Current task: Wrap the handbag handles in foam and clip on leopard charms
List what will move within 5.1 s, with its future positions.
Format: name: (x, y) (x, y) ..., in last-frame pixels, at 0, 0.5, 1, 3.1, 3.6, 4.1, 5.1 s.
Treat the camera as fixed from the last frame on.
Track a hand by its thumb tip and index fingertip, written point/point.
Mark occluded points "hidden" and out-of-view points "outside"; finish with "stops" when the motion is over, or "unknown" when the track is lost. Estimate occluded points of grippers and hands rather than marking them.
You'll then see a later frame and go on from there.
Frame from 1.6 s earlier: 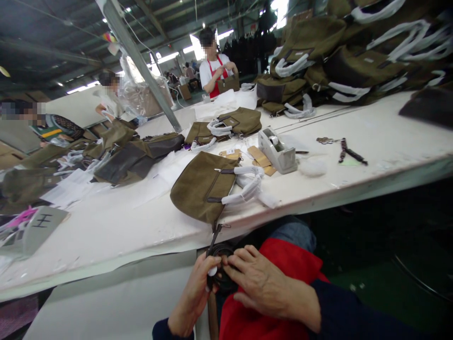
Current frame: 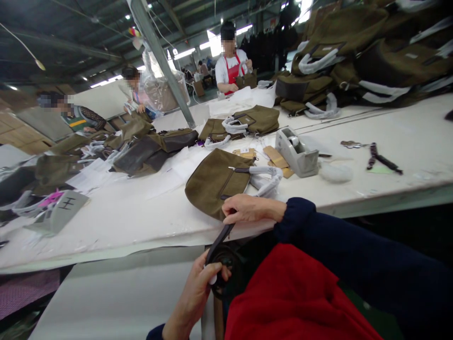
dark leather shoulder strap with white wrap: (222, 264) (210, 261) (234, 267) (257, 270) (261, 271) stops
left hand: (222, 263)/(225, 270) (204, 253)/(208, 272) (225, 260)/(230, 259) unknown
right hand: (227, 224)/(234, 223) (221, 244)/(228, 241) (240, 248)/(244, 263) (261, 251)/(261, 260) (263, 248)/(262, 263) (266, 246)/(268, 253) (271, 288)/(270, 287)

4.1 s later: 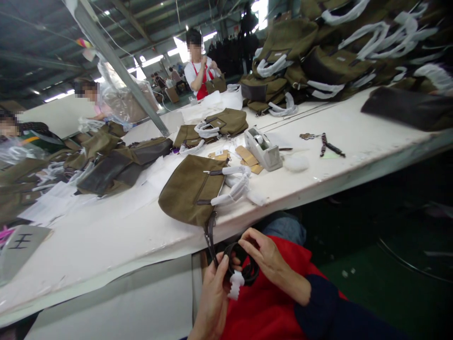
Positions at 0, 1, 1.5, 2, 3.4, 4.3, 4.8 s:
dark leather shoulder strap with white wrap: (238, 263) (241, 265) (241, 265) (243, 267) (245, 270) (243, 276) (244, 275)
left hand: (227, 257)/(231, 254) (237, 262)/(241, 262) (238, 264)/(238, 256) (239, 270)/(240, 261) (238, 265)/(236, 258) unknown
right hand: (240, 242)/(244, 248) (250, 281)/(250, 280) (250, 280)/(249, 277) (250, 285)/(245, 280) (251, 280)/(256, 285) (255, 274)/(257, 278) (255, 274)/(254, 278)

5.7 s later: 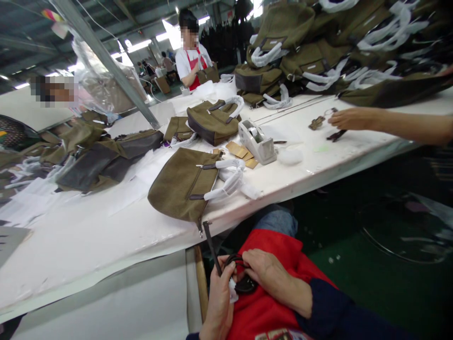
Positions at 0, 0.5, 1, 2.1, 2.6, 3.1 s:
dark leather shoulder strap with white wrap: (239, 271) (238, 270) (255, 252) stops
left hand: (234, 261)/(233, 262) (232, 259)/(233, 261) (246, 243)/(248, 239) (243, 263)/(247, 257) (245, 262)/(249, 262) (247, 263)/(251, 264)
right hand: (249, 266)/(245, 266) (241, 258)/(241, 258) (255, 241)/(252, 241) (257, 258)/(260, 261) (265, 268)/(259, 259) (260, 259)/(260, 257)

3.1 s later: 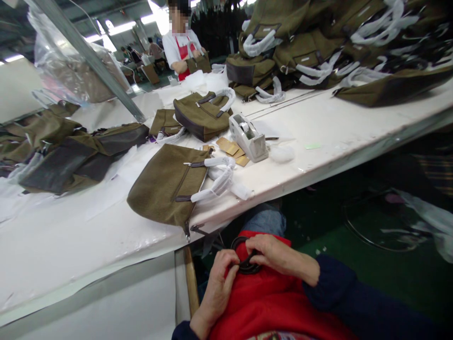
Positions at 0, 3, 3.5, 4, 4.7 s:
dark leather shoulder strap with white wrap: (245, 255) (243, 257) (239, 255) (237, 260) (227, 277)
left hand: (236, 267)/(240, 268) (243, 280)/(249, 265) (241, 276)/(248, 271) (223, 266)/(229, 262) (218, 274)/(220, 261)

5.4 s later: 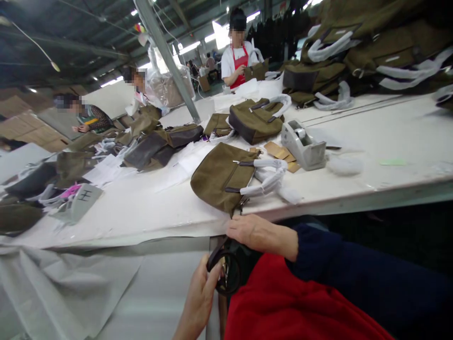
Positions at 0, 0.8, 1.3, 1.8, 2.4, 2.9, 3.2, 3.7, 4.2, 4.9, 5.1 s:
dark leather shoulder strap with white wrap: (225, 269) (225, 255) (234, 247) (238, 240) (234, 230) (233, 230) (226, 195) stops
left hand: (220, 263)/(221, 266) (216, 247)/(222, 240) (226, 241)/(230, 230) (231, 252)/(233, 229) (227, 237)/(231, 232) (227, 241)/(230, 236) (217, 200)/(221, 199) (222, 186)/(223, 191) stops
right hand: (232, 234)/(232, 238) (238, 271)/(227, 252) (241, 253)/(238, 244) (244, 238)/(241, 241) (240, 226)/(238, 239) (238, 229)/(238, 238) (229, 197)/(229, 207) (227, 197)/(230, 192) (226, 193)/(228, 193) (226, 197)/(225, 197) (231, 188)/(229, 187)

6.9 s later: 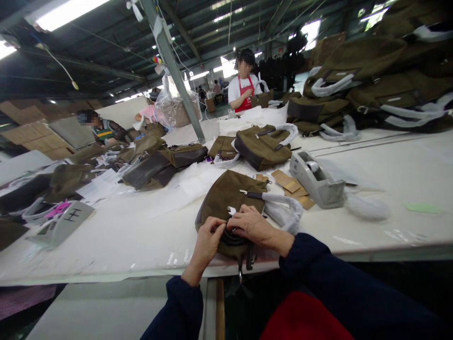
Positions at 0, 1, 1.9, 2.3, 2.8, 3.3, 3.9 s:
dark leather shoulder strap with white wrap: (233, 233) (233, 237) (236, 236) (239, 232) stops
left hand: (225, 226)/(227, 227) (227, 229)/(228, 231) (226, 229)/(229, 227) (230, 228)/(232, 231) (230, 228)/(235, 227) (235, 230)/(238, 228) (234, 230)/(237, 226)
right hand: (233, 233)/(229, 231) (235, 233)/(233, 233) (234, 235)/(232, 234) (242, 213)/(243, 212) (242, 222)/(244, 224) (239, 210)/(242, 216) (252, 206)/(257, 215)

